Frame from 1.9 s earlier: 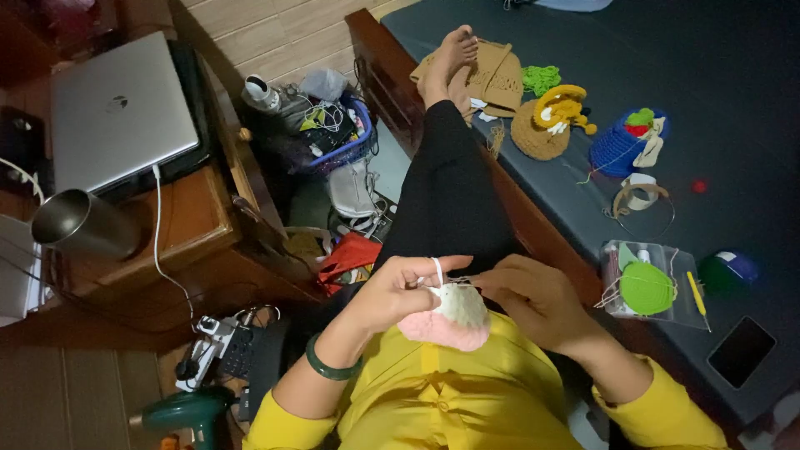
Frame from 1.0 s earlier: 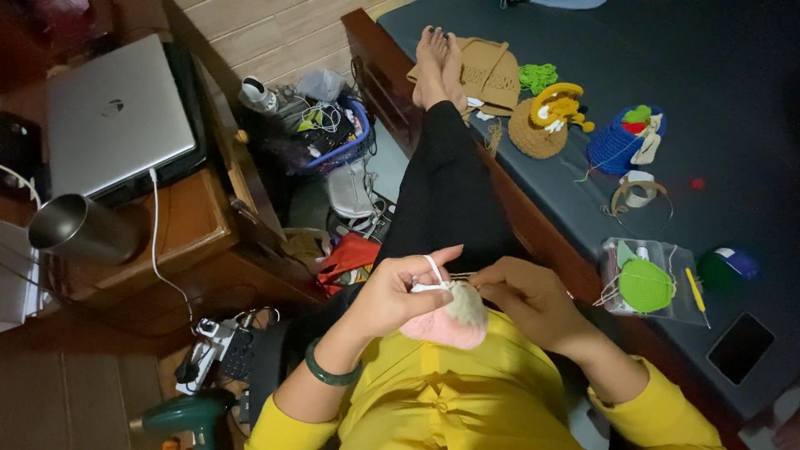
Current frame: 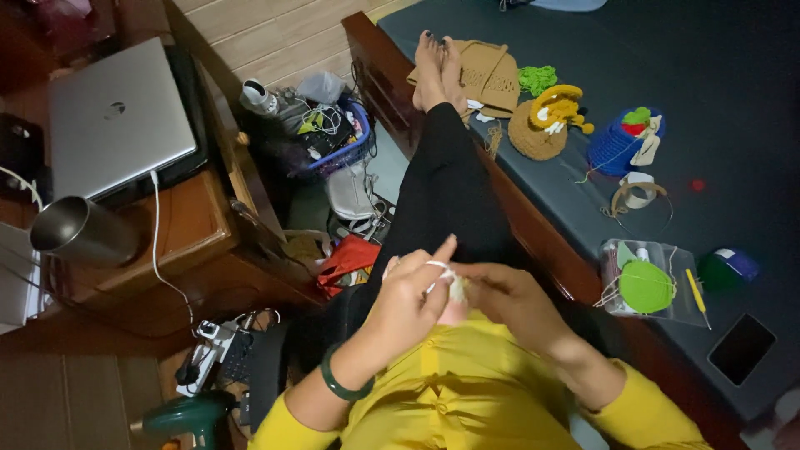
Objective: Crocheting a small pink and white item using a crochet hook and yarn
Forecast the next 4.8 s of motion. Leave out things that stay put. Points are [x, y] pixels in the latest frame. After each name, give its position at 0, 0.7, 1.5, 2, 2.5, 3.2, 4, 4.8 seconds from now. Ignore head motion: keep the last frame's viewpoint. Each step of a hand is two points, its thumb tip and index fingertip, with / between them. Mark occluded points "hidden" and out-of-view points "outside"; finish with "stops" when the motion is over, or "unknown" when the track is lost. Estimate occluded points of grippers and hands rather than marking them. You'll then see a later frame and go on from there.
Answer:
pink and white crochet piece: [452, 302] [444, 317] [459, 313] [455, 315] [451, 319] [442, 277] [451, 273] [450, 298]
left hand: [447, 281]/[452, 277] [449, 300]/[446, 291] [447, 285]/[458, 280] [446, 288]/[448, 279] [441, 299]/[455, 288] [441, 284]/[448, 270] [451, 272]/[448, 265] [443, 285]/[445, 285]
right hand: [466, 292]/[456, 274] [499, 293]/[473, 279] [474, 293]/[458, 272] [488, 290]/[467, 268] [498, 293]/[469, 282] [465, 285]/[449, 262] [485, 289]/[461, 266] [489, 271]/[451, 258]

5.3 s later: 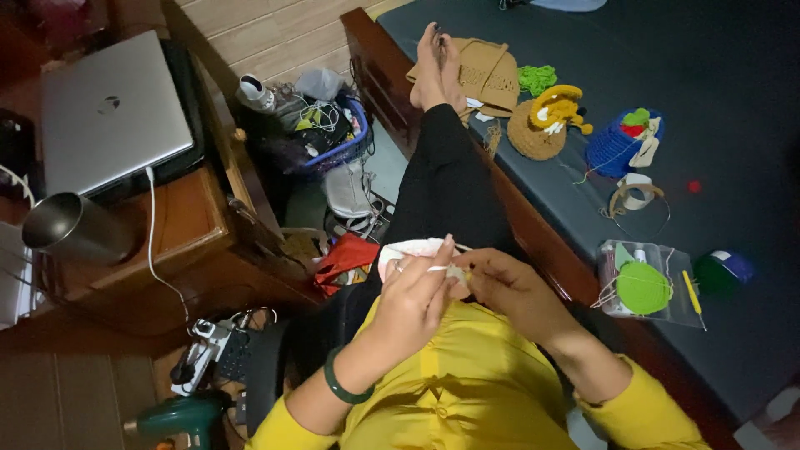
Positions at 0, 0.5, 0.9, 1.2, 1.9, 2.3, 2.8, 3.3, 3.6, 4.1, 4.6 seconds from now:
pink and white crochet piece: [431, 262] [444, 318] [448, 326] [452, 286] [450, 306] [464, 324] [458, 309] [449, 311] [444, 324] [454, 317] [454, 322]
yellow-handled crochet hook: [466, 269] [477, 277] [488, 287] [484, 273] [492, 287] [486, 280] [480, 283] [474, 285] [470, 287] [467, 287] [463, 284]
left hand: [450, 279]/[453, 241] [443, 301]/[447, 299] [442, 302]/[444, 304] [454, 288]/[444, 279] [445, 288]/[445, 290] [455, 308]/[450, 307] [450, 291]/[453, 286] [448, 292]/[440, 246] [436, 301]/[444, 296] [451, 286]/[455, 286] [447, 292]/[438, 301]
right hand: [471, 278]/[451, 258] [487, 281]/[450, 277] [487, 295]/[462, 305] [485, 283]/[464, 280] [498, 299]/[463, 295] [494, 291]/[451, 284] [492, 284]/[460, 276] [483, 281]/[463, 271] [498, 276]/[474, 278] [481, 289]/[448, 276] [475, 291]/[473, 280]

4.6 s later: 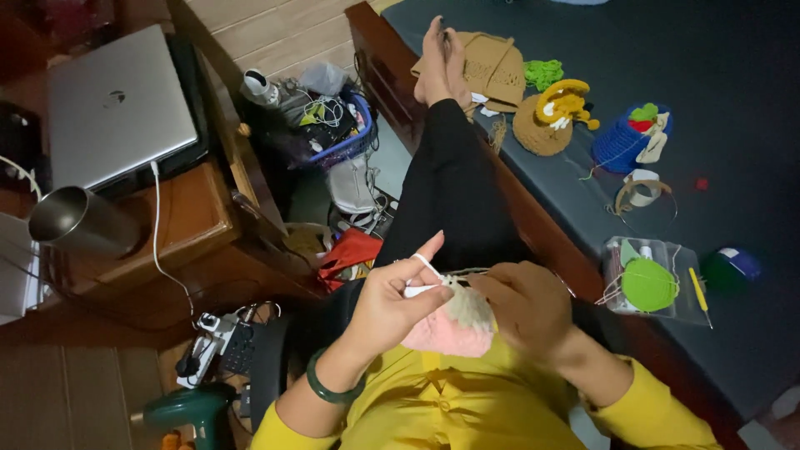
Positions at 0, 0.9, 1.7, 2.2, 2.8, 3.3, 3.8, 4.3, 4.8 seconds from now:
pink and white crochet piece: [455, 320] [459, 326] [455, 317] [453, 310] [454, 261] [453, 298] [462, 306] [449, 308] [454, 312]
yellow-handled crochet hook: [465, 283] hidden [491, 285] [485, 281] [470, 258] [493, 268] [491, 271] [490, 275] [489, 279]
left hand: [448, 290]/[439, 299] [471, 307]/[461, 301] [444, 300]/[449, 294] [443, 295]/[449, 290] [451, 263]/[449, 245] [452, 283]/[454, 259] [456, 284]/[458, 280] [450, 294]/[454, 284] [448, 297]/[452, 293]
right hand: [477, 289]/[475, 278] [496, 291]/[456, 279] [503, 296]/[460, 289] [495, 300]/[464, 295] [472, 261]/[465, 245] [493, 279]/[478, 268] [488, 284]/[454, 272] [482, 283]/[458, 269] [492, 296]/[463, 292]

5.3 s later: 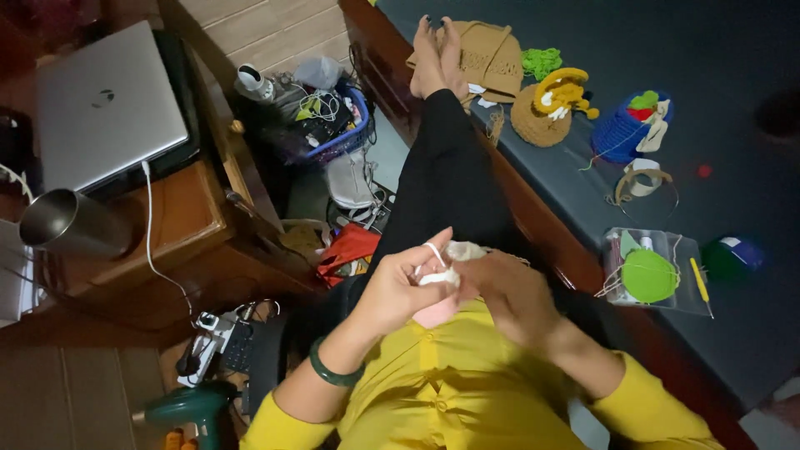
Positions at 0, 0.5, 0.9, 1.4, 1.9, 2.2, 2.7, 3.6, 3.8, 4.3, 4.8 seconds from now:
pink and white crochet piece: [448, 285] [457, 312] [459, 308] [448, 304] [448, 316] [458, 305] [452, 306] [463, 301] [441, 272] [453, 317] [471, 308]
yellow-handled crochet hook: [482, 275] [478, 276] hidden hidden hidden [469, 277] hidden hidden [468, 274] [501, 280] [497, 278]
left hand: [453, 290]/[451, 242] [458, 302]/[463, 291] [454, 290]/[453, 285] [447, 284]/[448, 268] [446, 295]/[442, 297] [442, 280]/[457, 255] [452, 288]/[450, 279] [451, 279]/[465, 249] [452, 274]/[458, 265] [453, 297]/[453, 298] [462, 278]/[464, 281]
right hand: [470, 279]/[453, 266] [501, 280]/[461, 263] [496, 283]/[454, 279] [478, 282]/[464, 269] [487, 285]/[449, 272] [470, 282]/[452, 264] [473, 271]/[484, 297] [482, 282]/[462, 263] [480, 281]/[460, 259] [483, 279]/[511, 299] [495, 288]/[466, 273]

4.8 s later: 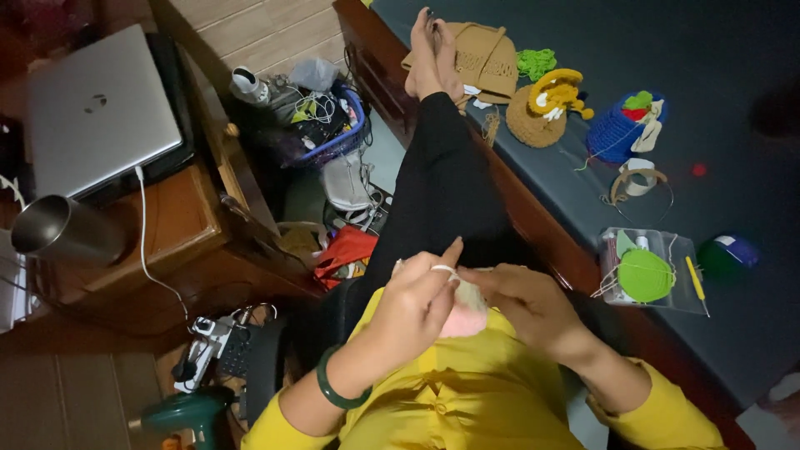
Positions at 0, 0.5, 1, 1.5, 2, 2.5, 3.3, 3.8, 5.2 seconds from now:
pink and white crochet piece: [465, 310] [450, 304] [448, 293] [437, 278] [455, 309] [422, 252] [445, 304] [449, 300] [448, 287]
yellow-handled crochet hook: [491, 279] [488, 278] [483, 276] [477, 274] [471, 272] [465, 269] [486, 267] [484, 274] hidden
left hand: [456, 280]/[458, 283] [438, 289]/[443, 279] [443, 286]/[453, 262] [454, 282]/[438, 232] [447, 294]/[446, 296] [445, 273]/[446, 236] [447, 283]/[455, 254] [457, 292]/[455, 281] [450, 277]/[446, 270]
right hand: [489, 289]/[460, 275] [501, 284]/[460, 276] [484, 303]/[459, 283] [471, 279]/[459, 256] [495, 282]/[452, 268] [478, 279]/[452, 248] [485, 283]/[463, 279] [493, 278]/[470, 267] [463, 274]/[455, 248]

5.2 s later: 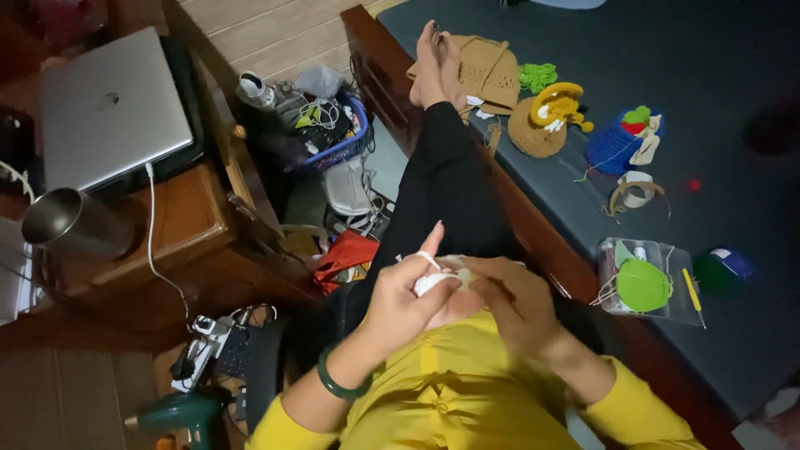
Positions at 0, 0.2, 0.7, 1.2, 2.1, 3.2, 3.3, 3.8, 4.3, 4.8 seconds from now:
pink and white crochet piece: [452, 291] [446, 326] [446, 325] [439, 280] [449, 327] [440, 310] [442, 304] [449, 284] [440, 303] [454, 312]
yellow-handled crochet hook: hidden [468, 284] [465, 281] [461, 278] [478, 301] [485, 285] [482, 286] [474, 279] [461, 273] [476, 276]
left hand: [454, 282]/[452, 274] [446, 296]/[455, 269] [446, 300]/[446, 300] [449, 278]/[449, 269] [442, 310]/[440, 307] [435, 299]/[441, 288] [432, 299]/[439, 288] [440, 285]/[448, 261] [443, 289]/[427, 231] [448, 301]/[449, 292]
right hand: [468, 279]/[460, 253] [479, 273]/[509, 305] [493, 291]/[449, 281] [462, 283]/[451, 261] [502, 295]/[476, 293] [482, 290]/[453, 288] [482, 292]/[452, 290] [477, 304]/[450, 282] [465, 277]/[462, 268] [483, 276]/[460, 263]

